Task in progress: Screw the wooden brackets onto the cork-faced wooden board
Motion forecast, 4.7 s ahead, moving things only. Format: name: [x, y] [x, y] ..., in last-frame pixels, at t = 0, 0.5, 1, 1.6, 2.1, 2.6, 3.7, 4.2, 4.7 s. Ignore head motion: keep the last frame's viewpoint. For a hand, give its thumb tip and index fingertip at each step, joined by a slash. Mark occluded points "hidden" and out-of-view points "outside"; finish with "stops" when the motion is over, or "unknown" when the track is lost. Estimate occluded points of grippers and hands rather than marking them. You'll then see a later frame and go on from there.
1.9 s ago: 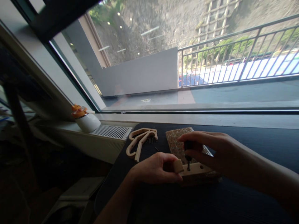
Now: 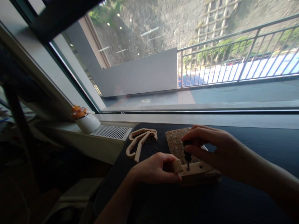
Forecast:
right hand: [186, 148]/[183, 144] [190, 149]/[179, 147] [187, 150]/[179, 145] [186, 151]/[183, 147] [188, 153]/[179, 150] [186, 150]/[175, 142] [192, 148]/[179, 140] [192, 149]/[181, 143] [186, 152]/[187, 148]

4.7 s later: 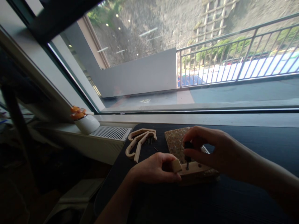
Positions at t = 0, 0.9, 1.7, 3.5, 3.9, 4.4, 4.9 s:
left hand: [182, 181]/[181, 173] [182, 182]/[182, 172] [183, 183]/[184, 168] stops
right hand: [184, 151]/[185, 147] [187, 147]/[180, 142] [186, 147]/[176, 142] [190, 148]/[178, 141] [188, 148]/[181, 143] [186, 149]/[183, 147] [189, 149]/[177, 143]

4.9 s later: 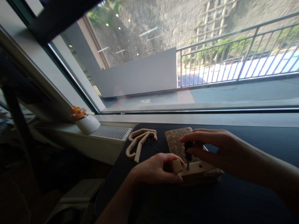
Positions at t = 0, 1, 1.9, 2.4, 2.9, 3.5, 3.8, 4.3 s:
right hand: [190, 150]/[178, 143] [191, 150]/[182, 147] [186, 147]/[184, 145] [191, 150]/[177, 143] [188, 150]/[177, 145] [187, 151]/[184, 147] [186, 149]/[181, 146] [190, 150]/[176, 143]

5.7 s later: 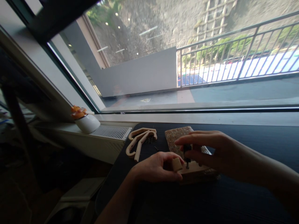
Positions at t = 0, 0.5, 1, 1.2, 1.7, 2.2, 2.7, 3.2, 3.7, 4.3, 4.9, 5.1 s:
left hand: [183, 181]/[186, 166] [183, 182]/[185, 167] [183, 181]/[185, 167] [183, 182]/[185, 167] [184, 182]/[184, 168] [183, 182]/[185, 168] [183, 182]/[185, 167] [183, 182]/[184, 167] [184, 182]/[184, 167] [183, 181]/[184, 167] [184, 182]/[185, 167] [184, 187]/[185, 165]
right hand: [187, 154]/[174, 145] [191, 150]/[175, 141] [185, 151]/[182, 149] [186, 146]/[180, 145] [189, 151]/[175, 147] [187, 149]/[177, 147] [193, 149]/[178, 142] [186, 151]/[185, 152] [188, 153]/[177, 147] [191, 152]/[175, 143] [186, 149]/[179, 143] [186, 147]/[174, 142]

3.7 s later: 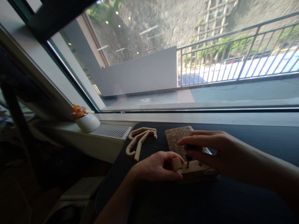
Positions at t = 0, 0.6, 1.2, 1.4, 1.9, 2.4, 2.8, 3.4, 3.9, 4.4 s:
left hand: [184, 181]/[184, 167] [183, 180]/[184, 167] [184, 182]/[185, 166] [184, 187]/[185, 165] [183, 183]/[189, 169] [183, 186]/[186, 176] [186, 184]/[189, 172] [186, 183]/[189, 172] [185, 184]/[190, 168] [185, 183]/[190, 167]
right hand: [189, 152]/[177, 146] [191, 151]/[176, 143] [187, 148]/[180, 143] [186, 147]/[175, 141] [192, 145]/[178, 138] [185, 154]/[180, 149] [189, 150]/[175, 141] [187, 150]/[180, 144] [186, 149]/[182, 145] [192, 148]/[178, 140]

